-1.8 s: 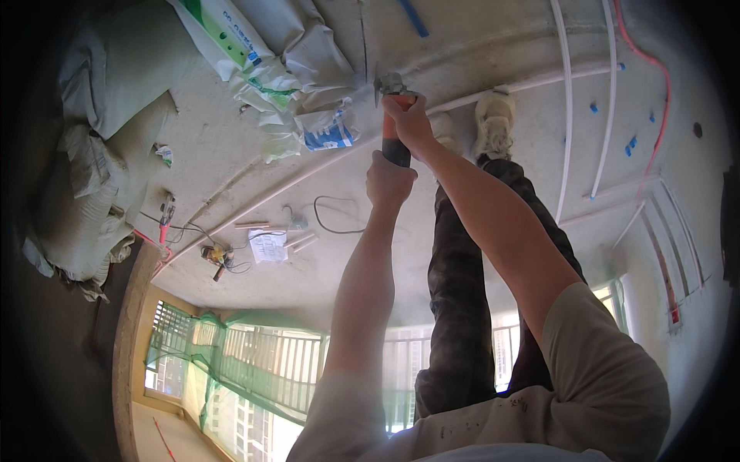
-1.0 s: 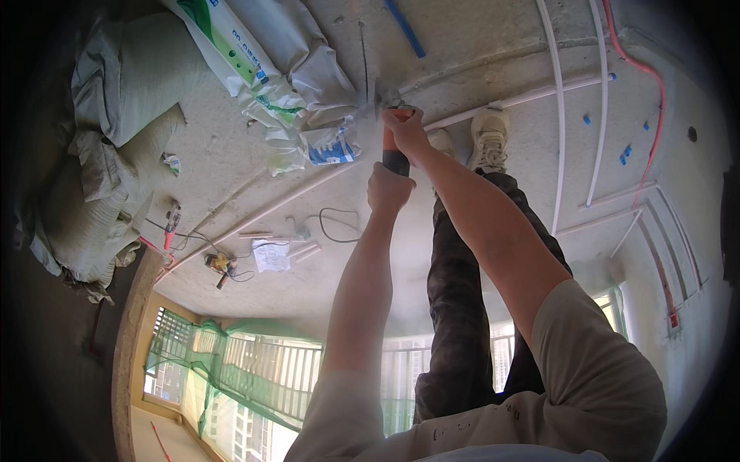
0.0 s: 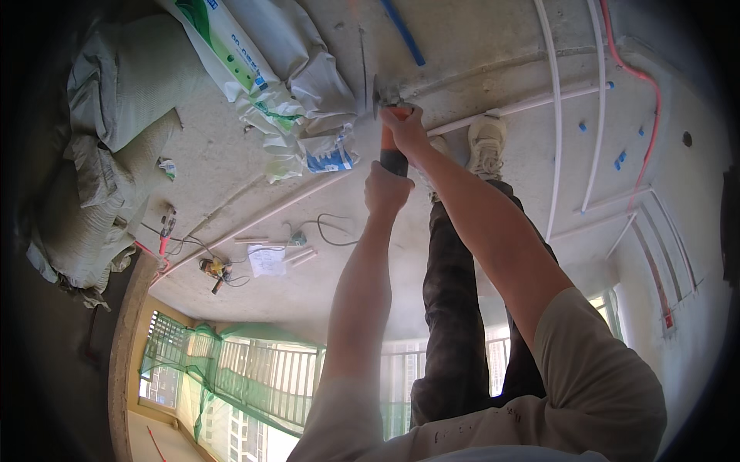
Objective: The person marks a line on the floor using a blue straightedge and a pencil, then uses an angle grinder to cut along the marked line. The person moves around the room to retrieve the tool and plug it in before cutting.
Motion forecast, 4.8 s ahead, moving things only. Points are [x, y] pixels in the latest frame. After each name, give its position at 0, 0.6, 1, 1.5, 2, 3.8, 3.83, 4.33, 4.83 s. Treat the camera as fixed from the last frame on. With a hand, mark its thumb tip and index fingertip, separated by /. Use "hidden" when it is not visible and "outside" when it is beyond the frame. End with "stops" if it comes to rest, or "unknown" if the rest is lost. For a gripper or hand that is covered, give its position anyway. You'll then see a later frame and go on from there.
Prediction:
orange and black angle grinder: [391, 131] [392, 114] [391, 92] [390, 145] [392, 137] [390, 99] [390, 95] [394, 104] [389, 148]
left hand: [408, 184]/[385, 171] [409, 170]/[386, 157] [411, 150]/[387, 136] [406, 193]/[383, 179] [407, 190]/[385, 176] [406, 153]/[384, 143] [407, 149]/[385, 138] [412, 162]/[387, 148] [404, 197]/[382, 183]
right hand: [382, 110]/[401, 110] [381, 93]/[400, 94] [379, 72]/[402, 72] [386, 119]/[394, 118] [380, 118]/[402, 116] [376, 78]/[400, 77] [376, 72]/[401, 70] [379, 100]/[379, 99] [375, 127]/[386, 124]

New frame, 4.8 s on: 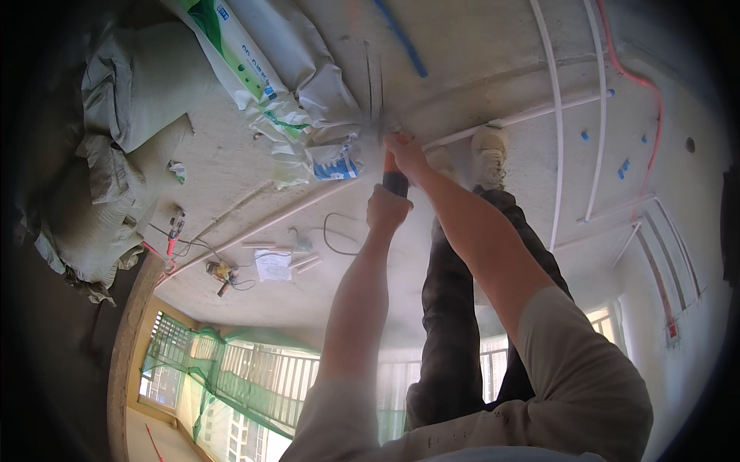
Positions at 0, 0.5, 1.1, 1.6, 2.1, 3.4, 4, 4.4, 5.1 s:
orange and black angle grinder: [393, 157] [394, 130] [493, 163] [608, 126] [611, 96] [578, 92] [576, 87] [577, 84] [577, 69]
long white PVC pipe: [560, 125] [560, 125] [560, 125] [560, 125] [548, 110] [511, 121] stops
left hand: [407, 206]/[386, 192] [410, 184]/[389, 174] [497, 239]/[470, 219] [626, 192]/[599, 175] [556, 121]/[549, 104] [607, 137]/[591, 131] [610, 131]/[590, 124] [614, 126]/[591, 119] [613, 113]/[592, 105]
right hand: [380, 136]/[390, 134] [380, 112]/[403, 111] [493, 138]/[487, 138] [610, 107]/[595, 107] [605, 70]/[597, 75] [569, 73]/[566, 80] [564, 67]/[564, 69] [564, 64]/[565, 64] [563, 45]/[566, 46]

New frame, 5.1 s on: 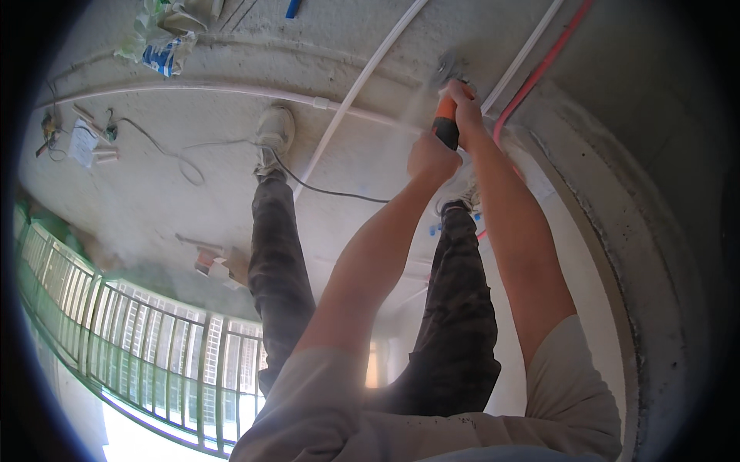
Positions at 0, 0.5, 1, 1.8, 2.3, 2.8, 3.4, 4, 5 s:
orange and black angle grinder: [446, 106] [457, 93] [441, 114] [437, 119] [450, 101] [453, 93] [449, 102] [435, 120] [417, 121]
left hand: [453, 162]/[436, 143] [464, 150]/[445, 133] [449, 172]/[429, 154] [440, 173]/[424, 158] [455, 157]/[438, 141] [461, 150]/[441, 134] [456, 159]/[435, 143] [440, 177]/[425, 162] [422, 179]/[404, 161]
right hand: [451, 80]/[456, 88] [461, 68]/[460, 75] [445, 90]/[443, 95] [441, 94]/[440, 101] [456, 76]/[453, 87] [459, 67]/[456, 75] [454, 76]/[452, 81] [436, 98]/[434, 101] [419, 97]/[427, 104]

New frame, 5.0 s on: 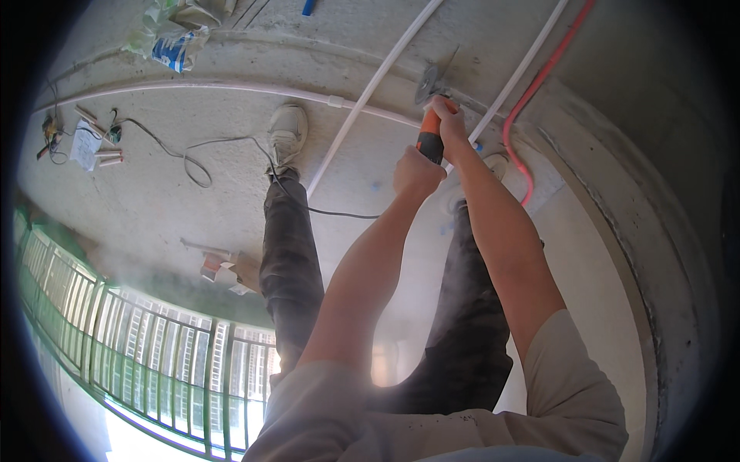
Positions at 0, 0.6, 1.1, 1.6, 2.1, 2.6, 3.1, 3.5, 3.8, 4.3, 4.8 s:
orange and black angle grinder: [431, 119] [438, 111] [445, 103] [453, 91] [448, 98] [443, 109] [438, 116] [444, 107] [454, 89] [450, 97] [443, 130]
left hand: [438, 176]/[419, 159] [445, 167]/[425, 151] [451, 158]/[431, 141] [459, 146]/[438, 129] [454, 153]/[433, 133] [445, 160]/[427, 146] [441, 167]/[425, 154] [446, 159]/[431, 146] [458, 142]/[441, 130] [456, 150]/[437, 135] [443, 187]/[426, 169]
right hand: [433, 96]/[439, 103] [441, 87]/[439, 92] [450, 77]/[446, 83] [458, 64]/[453, 70] [452, 73]/[448, 77] [446, 85]/[443, 87] [442, 90]/[438, 94] [448, 79]/[445, 86] [459, 62]/[457, 71] [452, 71]/[453, 80] [453, 107]/[454, 113]

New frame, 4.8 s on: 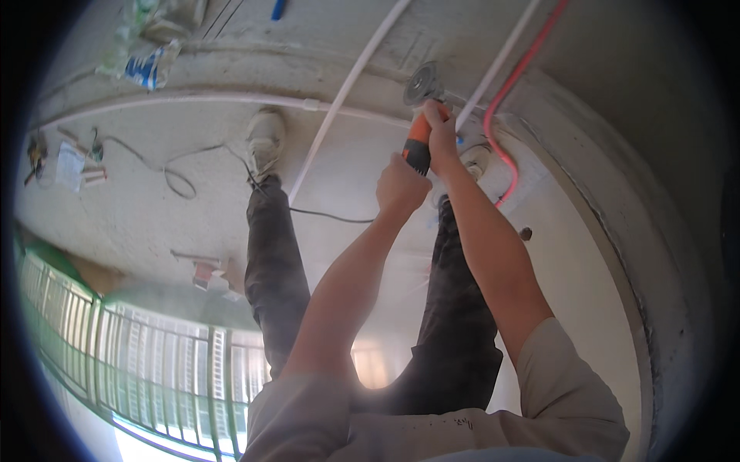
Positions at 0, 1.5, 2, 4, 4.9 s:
orange and black angle grinder: [420, 126] [475, 142] [478, 139] [479, 134] [489, 126]
left hand: [423, 183]/[404, 166] [481, 190]/[462, 174] [481, 187]/[463, 171] [483, 179]/[466, 165] [493, 175]/[475, 160]
right hand: [429, 102]/[431, 107] [481, 123]/[479, 125] [484, 120]/[479, 122] [482, 113]/[479, 116] [494, 107]/[487, 111]

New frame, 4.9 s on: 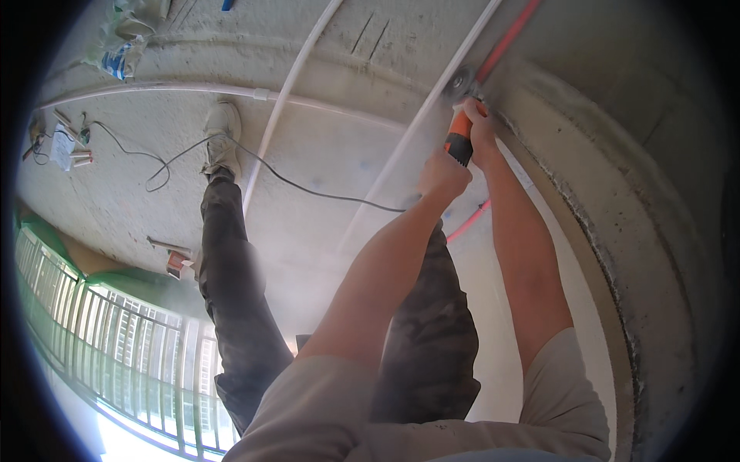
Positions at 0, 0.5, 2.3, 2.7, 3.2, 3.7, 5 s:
orange and black angle grinder: [461, 120] [465, 119] [457, 125] [460, 118] [453, 129] [455, 173] [427, 140]
left hand: [462, 178]/[444, 159] [466, 173]/[446, 156] [458, 180]/[440, 164] [464, 173]/[447, 155] [459, 186]/[442, 169] [437, 239]/[420, 210] [430, 195]/[412, 179]
right hand: [467, 99]/[461, 104] [471, 96]/[467, 99] [462, 102]/[457, 107] [465, 93]/[461, 97] [462, 104]/[457, 108] [474, 155]/[470, 154] [432, 116]/[432, 119]

